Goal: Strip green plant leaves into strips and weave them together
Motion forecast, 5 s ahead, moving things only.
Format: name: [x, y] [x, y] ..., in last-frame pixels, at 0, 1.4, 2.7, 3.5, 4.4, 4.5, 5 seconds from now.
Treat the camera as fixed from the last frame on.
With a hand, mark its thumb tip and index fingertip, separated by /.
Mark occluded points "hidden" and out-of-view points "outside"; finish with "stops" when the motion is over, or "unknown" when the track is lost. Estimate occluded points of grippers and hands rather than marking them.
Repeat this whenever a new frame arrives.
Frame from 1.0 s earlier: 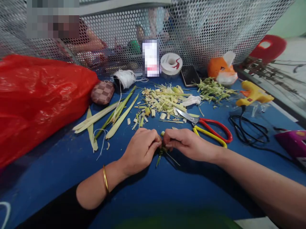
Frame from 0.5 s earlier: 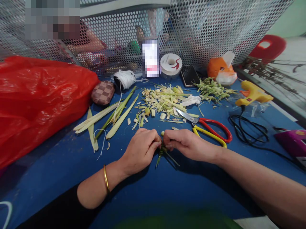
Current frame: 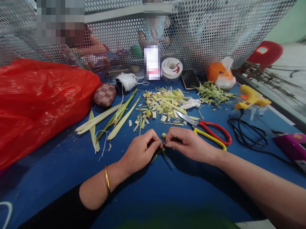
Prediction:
small woven green leaf piece: [162, 149] [163, 152] [160, 149] [160, 147] [161, 144] stops
left hand: [160, 141]/[161, 147] [163, 144]/[162, 147] [164, 144]/[159, 145] [163, 145]/[160, 146] [161, 148]/[163, 149] [161, 148]/[164, 149] [156, 143]/[160, 146]
right hand: [168, 143]/[170, 147] [168, 144]/[166, 146] [167, 147]/[166, 146] [169, 140]/[164, 135] [167, 143]/[159, 140] [167, 143]/[159, 143] [167, 140]/[167, 146]

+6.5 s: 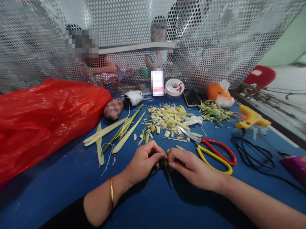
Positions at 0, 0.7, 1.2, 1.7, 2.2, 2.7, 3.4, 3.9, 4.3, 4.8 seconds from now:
small woven green leaf piece: [164, 162] [164, 165] [164, 161] [166, 160] [164, 156] [161, 155] [151, 150] [146, 139] stops
scissors with red and yellow handles: [200, 143] [200, 143] [200, 143] [200, 143] [200, 143] [200, 143] [200, 143] [200, 138] [197, 141] [184, 162]
left hand: [166, 153]/[163, 157] [163, 156]/[163, 160] [164, 155]/[162, 158] [164, 154]/[161, 153] [170, 159]/[168, 162] [165, 157]/[165, 161] [156, 149]/[155, 155] [148, 138]/[149, 145] [146, 138]/[145, 138] [146, 139]/[142, 138]
right hand: [171, 163]/[174, 170] [174, 167]/[178, 174] [168, 159]/[169, 162] [168, 156]/[170, 165] [171, 153]/[171, 160] [172, 149]/[174, 156] [207, 147]/[207, 142] [212, 144]/[205, 132] [196, 151]/[189, 138] [189, 187]/[172, 159]

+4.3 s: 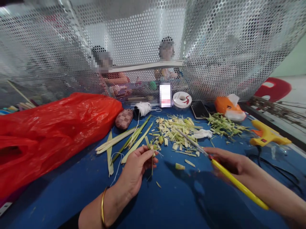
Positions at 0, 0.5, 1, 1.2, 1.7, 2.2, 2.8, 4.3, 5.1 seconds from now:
small woven green leaf piece: [153, 149] [154, 151] [160, 157] [160, 157] [158, 155] [158, 154] [160, 156] [154, 153] [159, 154]
scissors with red and yellow handles: [208, 156] [195, 179] [194, 178] [193, 177] [191, 177] [190, 179] [198, 164] [196, 177] [199, 167]
left hand: [157, 150]/[155, 150] [156, 151]/[152, 150] [164, 160]/[162, 159] [166, 163]/[162, 161] [165, 160]/[161, 158] [164, 158]/[161, 157] [164, 158]/[162, 153] [160, 157]/[156, 149] [159, 153]/[160, 150]
right hand: [208, 168]/[199, 152] [202, 209]/[182, 175] [197, 200]/[182, 170] [194, 197]/[182, 174] [189, 193]/[179, 174] [187, 195]/[181, 185] [196, 180]/[191, 155] [201, 184]/[188, 166] [195, 181]/[190, 158]

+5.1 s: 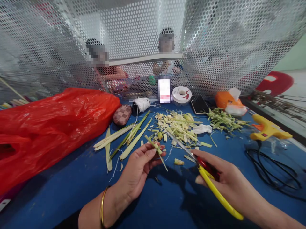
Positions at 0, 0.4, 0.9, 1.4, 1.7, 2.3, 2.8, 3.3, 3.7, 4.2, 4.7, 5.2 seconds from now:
small woven green leaf piece: [157, 149] [161, 154] [163, 155] [177, 168] [181, 165] [179, 173] [176, 172] stops
scissors with red and yellow handles: [198, 163] [198, 160] [196, 152] [197, 157] [201, 167] stops
left hand: [158, 149]/[159, 146] [163, 155]/[158, 154] [163, 156]/[162, 152] [175, 169]/[170, 165] [177, 168]/[172, 163] [182, 171]/[177, 167] [178, 168]/[175, 166] [178, 169]/[174, 168] [177, 167]/[175, 167] [177, 168]/[174, 170] [179, 169]/[176, 171] [179, 170]/[177, 170]
right hand: [194, 176]/[189, 154] [193, 171]/[189, 154] [200, 159]/[197, 145] [200, 160]/[197, 155] [194, 163]/[186, 158] [181, 172]/[183, 166] [177, 170]/[179, 168] [178, 171]/[179, 169] [179, 171]/[179, 169] [177, 172]/[178, 170] [177, 171]/[178, 171] [176, 170]/[177, 170]

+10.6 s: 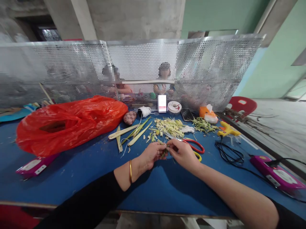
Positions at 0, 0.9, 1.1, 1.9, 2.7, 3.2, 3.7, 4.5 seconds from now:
small woven green leaf piece: [165, 151] [165, 150] [166, 150] [169, 145] [168, 146] stops
right hand: [169, 148]/[167, 149] [168, 148]/[167, 148] [168, 148]/[167, 148] [170, 141]/[170, 142] [168, 143]/[168, 145] [166, 143]/[168, 147] [165, 145]/[168, 148] [165, 146]/[167, 148]

